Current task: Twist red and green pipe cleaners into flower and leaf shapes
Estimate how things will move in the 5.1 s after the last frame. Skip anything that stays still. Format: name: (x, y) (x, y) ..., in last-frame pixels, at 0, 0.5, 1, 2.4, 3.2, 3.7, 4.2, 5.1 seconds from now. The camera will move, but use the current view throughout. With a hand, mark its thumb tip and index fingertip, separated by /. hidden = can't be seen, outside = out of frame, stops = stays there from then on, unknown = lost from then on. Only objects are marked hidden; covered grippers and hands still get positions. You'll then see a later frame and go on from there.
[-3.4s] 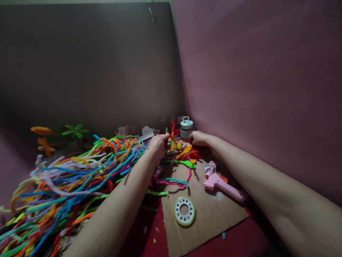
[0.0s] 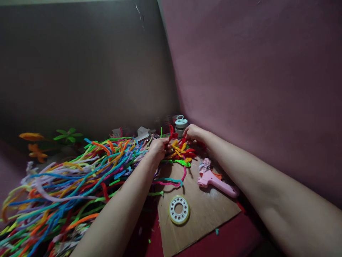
right hand: (184, 137)/(181, 136) (183, 130)/(182, 131) (186, 134)/(187, 131) (192, 154)/(191, 156) (181, 158)/(181, 157) (173, 159)/(174, 155) (108, 251)/(102, 256) (130, 205)/(124, 206)

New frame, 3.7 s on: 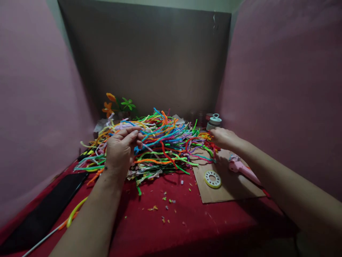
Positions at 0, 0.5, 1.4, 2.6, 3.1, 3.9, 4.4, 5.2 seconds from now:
left hand: (139, 133)/(140, 129) (121, 138)/(124, 137) (152, 159)/(160, 151) (137, 144)/(141, 139) (139, 153)/(141, 149) (137, 150)/(137, 139) (136, 151)/(136, 144) (144, 142)/(142, 142)
right hand: (211, 142)/(210, 140) (165, 180)/(159, 184) (176, 161)/(170, 161) (174, 146)/(173, 144) (156, 137)/(149, 134) (154, 152)/(148, 149) (153, 125)/(149, 125) (152, 131)/(148, 130)

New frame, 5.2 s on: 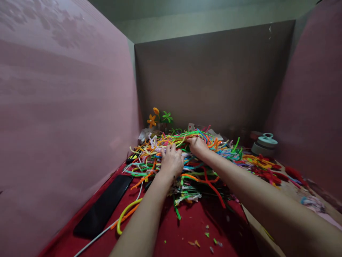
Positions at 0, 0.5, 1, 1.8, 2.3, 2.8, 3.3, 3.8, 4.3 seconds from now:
long red pipe cleaner: hidden hidden (187, 142) (233, 117) (261, 156) (269, 153) (294, 124) (226, 162) (238, 161)
right hand: (190, 144)/(185, 142) (191, 139)/(187, 139) (191, 146)/(186, 144) (286, 134)/(275, 135) (287, 172)/(286, 172) (321, 164)/(306, 163) outside/(339, 145) (262, 175)/(244, 170) (242, 159)/(238, 162)

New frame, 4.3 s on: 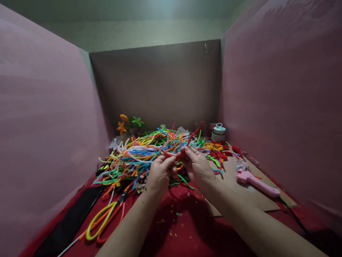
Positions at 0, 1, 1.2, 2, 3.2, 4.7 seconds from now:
long red pipe cleaner: (183, 149) (169, 164) (167, 165) (167, 176) (172, 156) (168, 155)
left hand: (175, 155)/(175, 155) (165, 149)/(169, 147) (161, 147)/(166, 150) (161, 148)/(164, 153) (178, 159)/(178, 159) (176, 160)/(175, 166)
right hand: (184, 147)/(183, 150) (173, 172)/(175, 179) (173, 175)/(176, 180) (169, 184)/(172, 189) (175, 169)/(176, 175) (177, 169)/(173, 173)

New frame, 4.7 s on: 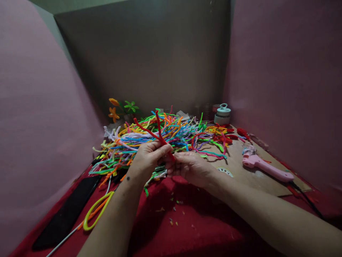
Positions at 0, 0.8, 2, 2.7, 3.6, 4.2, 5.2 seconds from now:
long red pipe cleaner: (163, 142) (167, 148) (175, 148) (170, 154) (170, 157) (166, 169) (166, 162)
left hand: (172, 147)/(172, 154) (173, 147)/(171, 151) (174, 151)/(168, 146) (172, 158)/(170, 157) (170, 168)/(168, 172) (163, 173)/(161, 175) (164, 163)/(162, 164)
right hand: (174, 157)/(170, 162) (172, 160)/(172, 161) (175, 156)/(176, 159) (174, 162)/(176, 165) (172, 172)/(174, 175) (173, 174)/(173, 182) (171, 169)/(170, 175)

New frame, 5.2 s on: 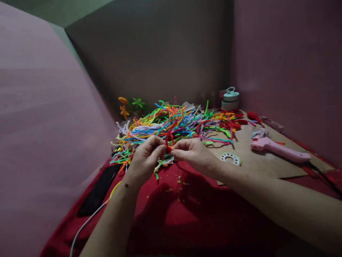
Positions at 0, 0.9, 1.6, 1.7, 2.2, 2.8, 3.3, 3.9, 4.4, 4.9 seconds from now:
long red pipe cleaner: (168, 146) (174, 147) (169, 151) (170, 151) (172, 148) (173, 151) (172, 150) (174, 152) (177, 156) (181, 137)
left hand: (166, 147)/(165, 149) (170, 145)/(168, 148) (168, 147)/(166, 150) (169, 146)/(168, 149) (173, 146)/(171, 148) (172, 146)/(171, 147) (171, 144)/(171, 149) (174, 145)/(175, 151) (176, 146)/(175, 152) (184, 152)/(182, 159)
right hand: (173, 153)/(173, 157) (176, 143)/(176, 148) (171, 155)/(173, 159) (171, 155)/(174, 160) (174, 154)/(175, 159) (171, 156)/(172, 161) (171, 157)/(174, 162) (171, 158)/(174, 163) (171, 157)/(174, 163) (177, 143)/(179, 145)

